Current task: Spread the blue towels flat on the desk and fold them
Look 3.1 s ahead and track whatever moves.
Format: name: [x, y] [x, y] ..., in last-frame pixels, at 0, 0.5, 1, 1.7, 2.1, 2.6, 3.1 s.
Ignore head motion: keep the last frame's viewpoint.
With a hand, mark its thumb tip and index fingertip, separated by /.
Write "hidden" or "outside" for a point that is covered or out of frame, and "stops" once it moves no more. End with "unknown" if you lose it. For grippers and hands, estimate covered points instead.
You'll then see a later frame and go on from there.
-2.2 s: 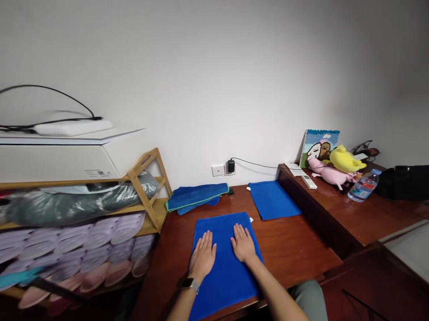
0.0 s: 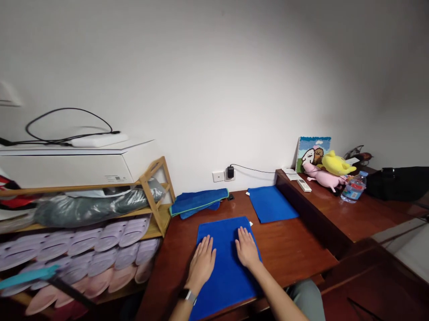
left hand: [213, 250]/[213, 238] [210, 235]/[206, 227] [221, 264]/[222, 248] [214, 253]/[213, 239] [215, 235]/[208, 227] [217, 261]/[217, 246] [197, 277]/[197, 261]
right hand: [237, 240]/[238, 229] [237, 229]/[241, 220] [230, 259]/[230, 243] [238, 242]/[239, 230] [236, 227]/[239, 218] [230, 249]/[231, 235] [253, 256]/[255, 243]

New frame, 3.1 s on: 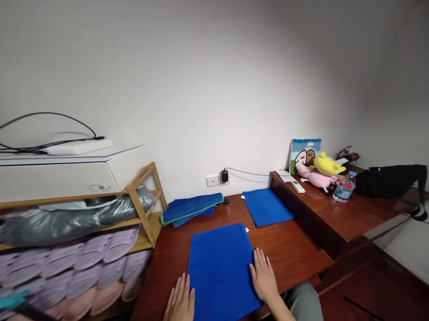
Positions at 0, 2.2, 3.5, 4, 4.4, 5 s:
plain blue towel: [221, 267] [224, 255] [263, 212] [266, 206] stops
left hand: [192, 288]/[191, 271] [203, 230]/[199, 230] [245, 188]/[244, 190] [231, 211]/[234, 211] [188, 242]/[192, 240] [188, 244]/[193, 241]
right hand: [249, 262]/[251, 248] [238, 218]/[242, 225] [270, 184]/[270, 185] [264, 197]/[262, 195] [212, 230]/[210, 230] [187, 213]/[188, 215]

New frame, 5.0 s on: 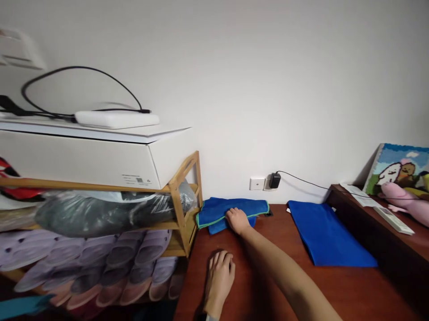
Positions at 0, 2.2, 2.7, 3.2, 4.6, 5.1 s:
blue towel with green trim: [231, 210] outside outside outside outside outside
left hand: [228, 261]/[234, 258] outside unknown
right hand: [226, 216]/[226, 218] outside outside outside outside outside

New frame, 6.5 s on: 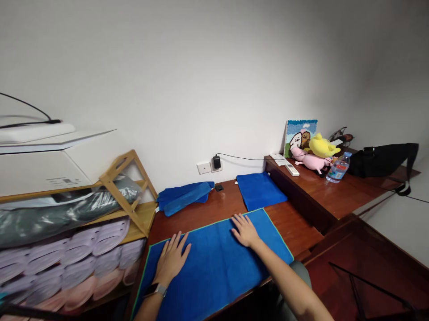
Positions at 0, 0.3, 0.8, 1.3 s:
left hand: [187, 247]/[185, 234] [175, 251]/[172, 238] [171, 251]/[167, 238] [163, 251]/[159, 240]
right hand: [232, 229]/[232, 218] [242, 224]/[241, 215] [258, 218]/[259, 209] [258, 217]/[259, 209]

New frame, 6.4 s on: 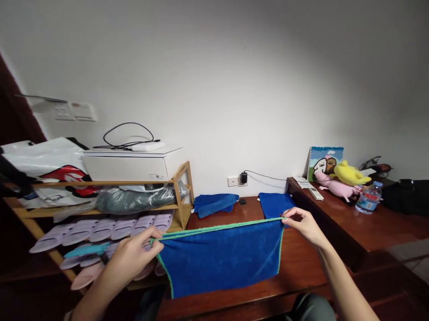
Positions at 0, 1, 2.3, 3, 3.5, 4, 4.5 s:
left hand: [157, 242]/[159, 243] [197, 231]/[199, 231] [211, 233]/[206, 224] [210, 245]/[208, 234] [218, 265]/[218, 252] [220, 261]/[220, 248] [209, 279]/[205, 263]
right hand: [283, 221]/[286, 220] [255, 222]/[254, 224] [249, 223]/[252, 216] [245, 233]/[247, 225] [230, 257]/[231, 246] [237, 254]/[238, 243] [258, 264]/[262, 252]

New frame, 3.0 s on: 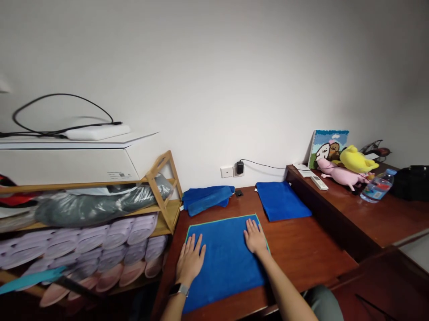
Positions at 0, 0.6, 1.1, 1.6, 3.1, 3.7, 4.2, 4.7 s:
left hand: [203, 247]/[200, 234] [214, 271]/[213, 254] [216, 267]/[215, 251] [205, 287]/[199, 268] [220, 238]/[218, 228] [210, 240]/[202, 229] [211, 239]/[204, 229] [218, 239]/[216, 227]
right hand: [243, 230]/[244, 221] [228, 261]/[228, 246] [235, 259]/[236, 244] [260, 265]/[263, 249] [232, 230]/[234, 220] [249, 225]/[253, 216] [250, 226]/[253, 217] [231, 232]/[232, 221]

